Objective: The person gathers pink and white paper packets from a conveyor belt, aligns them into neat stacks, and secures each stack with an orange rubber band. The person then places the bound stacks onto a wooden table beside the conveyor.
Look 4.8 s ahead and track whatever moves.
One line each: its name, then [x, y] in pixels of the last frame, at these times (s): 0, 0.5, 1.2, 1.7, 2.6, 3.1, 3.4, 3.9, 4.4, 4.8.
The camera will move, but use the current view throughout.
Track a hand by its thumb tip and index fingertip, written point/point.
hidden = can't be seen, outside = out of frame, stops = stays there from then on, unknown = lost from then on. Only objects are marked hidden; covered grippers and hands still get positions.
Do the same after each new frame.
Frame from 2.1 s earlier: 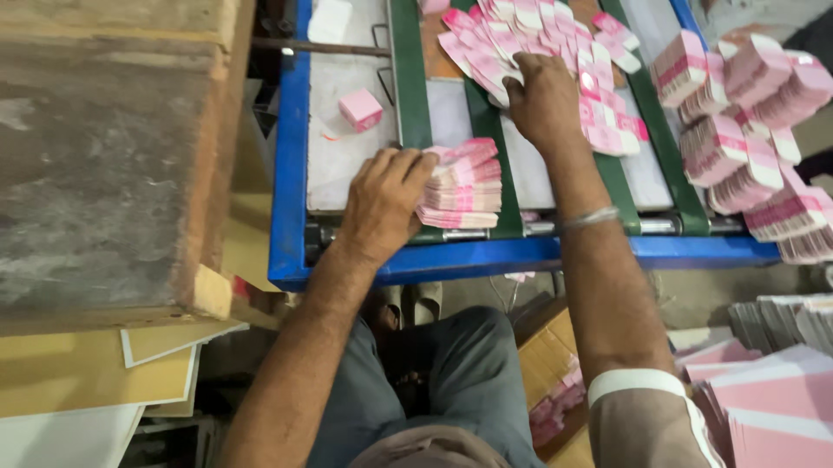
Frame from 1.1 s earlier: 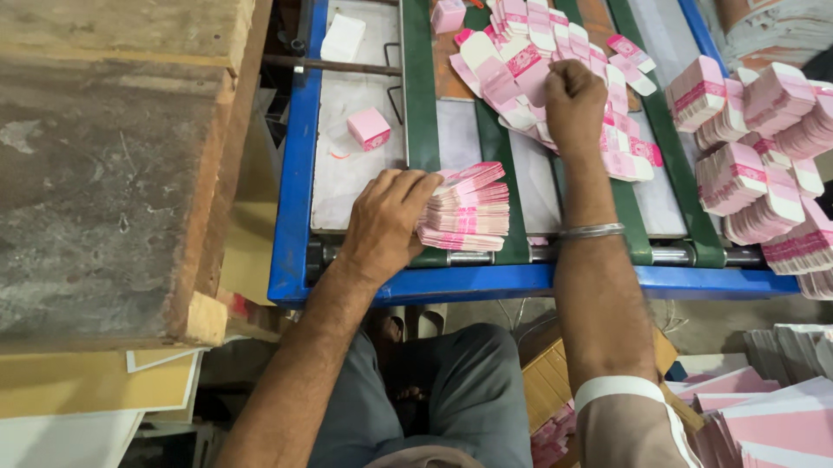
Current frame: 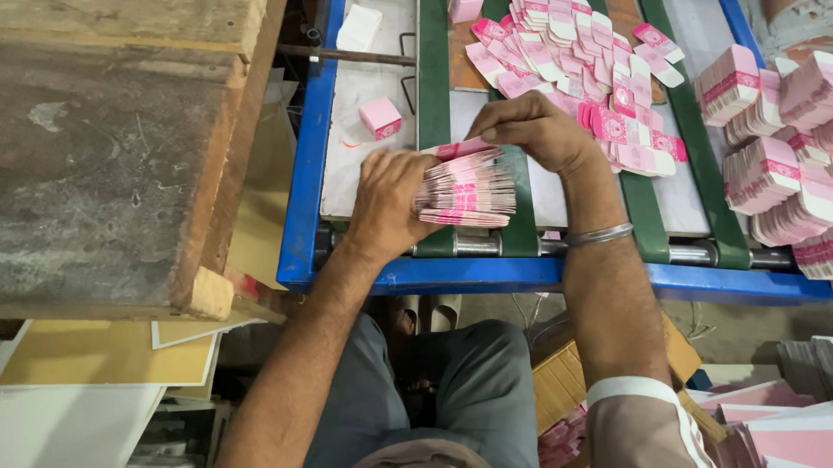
stack of pink and white paper packets: [466, 190] [461, 183] [463, 181] [469, 184] [462, 179] [464, 178] [468, 176] [464, 177] [460, 162] [452, 176]
left hand: [451, 220]/[435, 157] [454, 219]/[434, 159] [451, 224]/[433, 148] [439, 229]/[424, 157] [432, 232]/[402, 138] [441, 219]/[415, 155] [465, 228]/[414, 133] [461, 228]/[416, 141] [456, 211]/[423, 145] [446, 224]/[398, 136]
right hand: [490, 137]/[478, 137] [486, 248]/[478, 142] [484, 209]/[500, 130] [496, 204]/[509, 126] [474, 212]/[498, 140] [468, 215]/[505, 128] [477, 206]/[501, 131] [491, 159]/[490, 137] [501, 153]/[492, 135] [517, 172]/[497, 131]

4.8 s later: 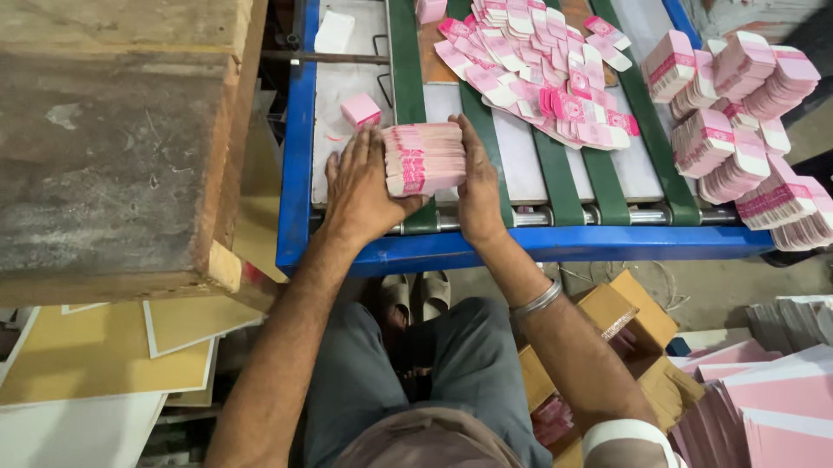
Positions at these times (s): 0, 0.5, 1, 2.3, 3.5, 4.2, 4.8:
stack of pink and white paper packets: [424, 159] [423, 158] [424, 154] [418, 156] [417, 163] [423, 176] [381, 219]
left hand: [424, 204]/[374, 127] [425, 201]/[377, 128] [424, 202]/[379, 127] [426, 199]/[375, 120] [422, 201]/[391, 145] [404, 163]/[411, 140] [392, 214]/[377, 195]
right hand: [479, 146]/[461, 116] [465, 147]/[452, 136] [467, 147]/[454, 134] [453, 134]/[442, 122] [399, 195]/[414, 134] [429, 190]/[450, 158] [383, 247]/[420, 200]

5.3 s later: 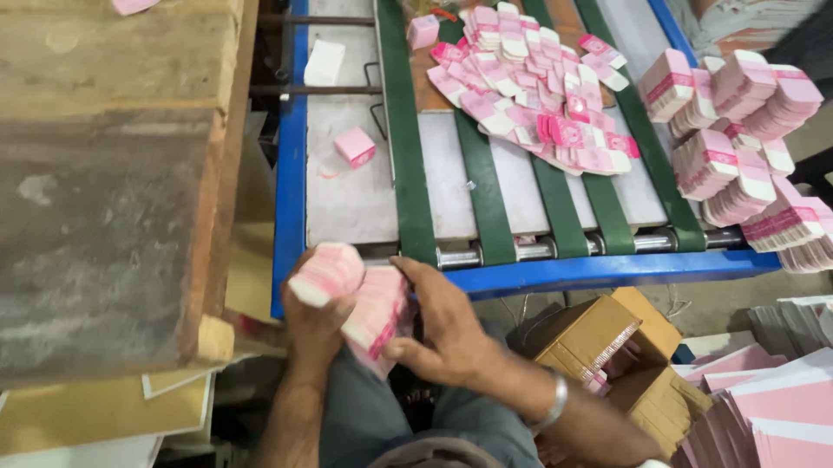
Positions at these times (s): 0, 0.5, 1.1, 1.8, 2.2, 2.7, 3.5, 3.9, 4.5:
stack of pink and white paper packets: [354, 296] [334, 304] [353, 363] [379, 446] outside outside [471, 437] [478, 415] [491, 426]
orange rubber band: hidden hidden hidden [435, 326] [467, 422] [496, 366] [507, 387] [524, 370] [533, 376]
left hand: [350, 299]/[321, 254] [356, 291]/[349, 264] [359, 288]/[347, 247] [326, 440]/[396, 336] outside/[437, 411] [444, 462]/[480, 373] [431, 404]/[486, 349] [444, 385]/[487, 335] [483, 399]/[500, 359]
right hand: [382, 341]/[401, 260] [467, 43]/[470, 49] [453, 35]/[461, 30] [459, 335]/[457, 335] [479, 423]/[476, 424] [511, 389]/[510, 394] [533, 367]/[517, 348] [542, 387]/[533, 377] [537, 382]/[531, 365]

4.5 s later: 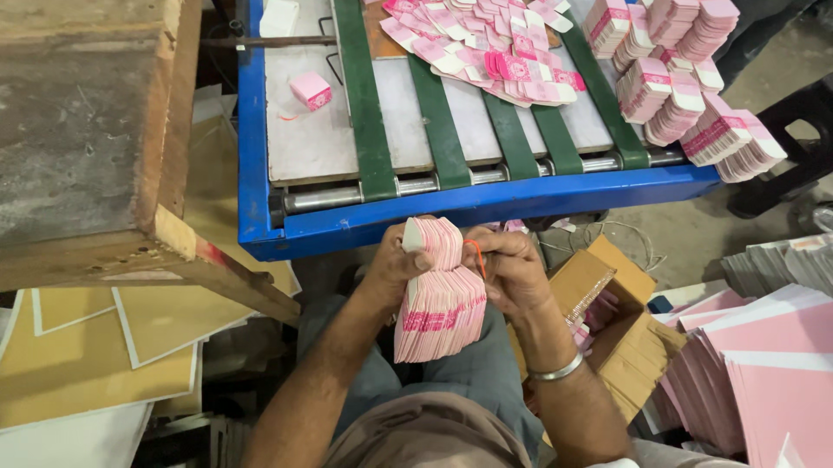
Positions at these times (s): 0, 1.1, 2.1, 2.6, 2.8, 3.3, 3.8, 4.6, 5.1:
stack of pink and white paper packets: [439, 291] [428, 214] [430, 178] [412, 157] [407, 141] [364, 193] [397, 230] [423, 269] [420, 281]
orange rubber band: [479, 257] [431, 258] [438, 229] [419, 214] [412, 209] [465, 200] [471, 222] [470, 217] [455, 245]
left hand: [425, 258]/[447, 243] [459, 227]/[413, 179] [461, 206]/[425, 147] [375, 128]/[376, 108] [361, 111]/[364, 92] [309, 149]/[349, 130] [355, 191]/[408, 173] [374, 244]/[419, 207] [397, 257]/[419, 221]
right hand: [484, 264]/[475, 245] [413, 258]/[452, 180] [424, 224]/[448, 160] [415, 230]/[458, 143] [407, 250]/[422, 238] [562, 213]/[552, 223] [557, 201]/[479, 133] [526, 188]/[509, 190] [482, 241]/[482, 246]

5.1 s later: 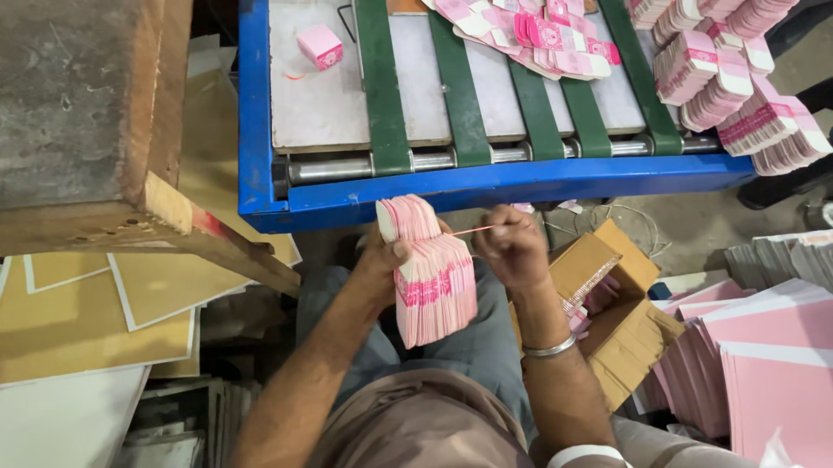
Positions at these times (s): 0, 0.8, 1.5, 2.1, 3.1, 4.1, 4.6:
stack of pink and white paper packets: [428, 270] [422, 212] [375, 207] [396, 238] [442, 281] [437, 267] [423, 275]
orange rubber band: [466, 231] [406, 258] [400, 285] [499, 257] [475, 235] [467, 259] hidden
left hand: [406, 245]/[430, 204] [423, 180]/[410, 162] [312, 169]/[352, 156] [325, 183]/[386, 174] [440, 273]/[454, 234] [464, 288]/[439, 222] [443, 295]/[417, 218]
right hand: [495, 229]/[495, 235] [398, 316]/[407, 276] [418, 305]/[423, 298] [577, 263]/[549, 285] [495, 212]/[495, 228] [454, 292]/[459, 264] [453, 282]/[452, 260]

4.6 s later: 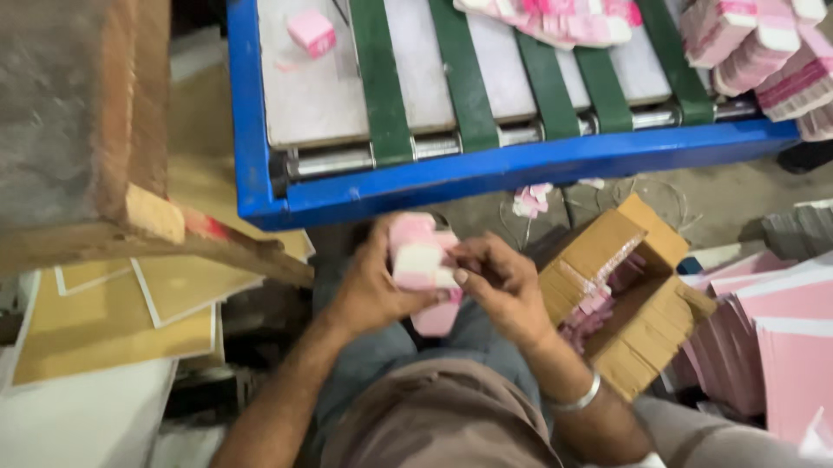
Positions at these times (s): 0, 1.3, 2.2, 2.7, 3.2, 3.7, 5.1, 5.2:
stack of pink and white paper packets: [424, 270] [414, 170] [405, 210] [378, 207] [378, 183] [385, 35] [395, 93] [397, 93]
orange rubber band: hidden hidden [410, 191] [403, 144] [394, 93] [385, 35] hidden hidden
left hand: [446, 290]/[415, 211] [435, 177]/[382, 102] [401, 208]/[388, 141] [341, 186]/[362, 140] [361, 167]/[345, 118] [375, 55]/outside [409, 138]/[351, 69] [405, 139]/[359, 84]
right hand: [457, 276]/[454, 253] [458, 176]/[456, 151] [442, 156]/[439, 153] [427, 163]/[422, 158] [446, 200]/[433, 142] [418, 100]/[412, 11] [441, 41]/[433, 69] [441, 38]/[432, 70]

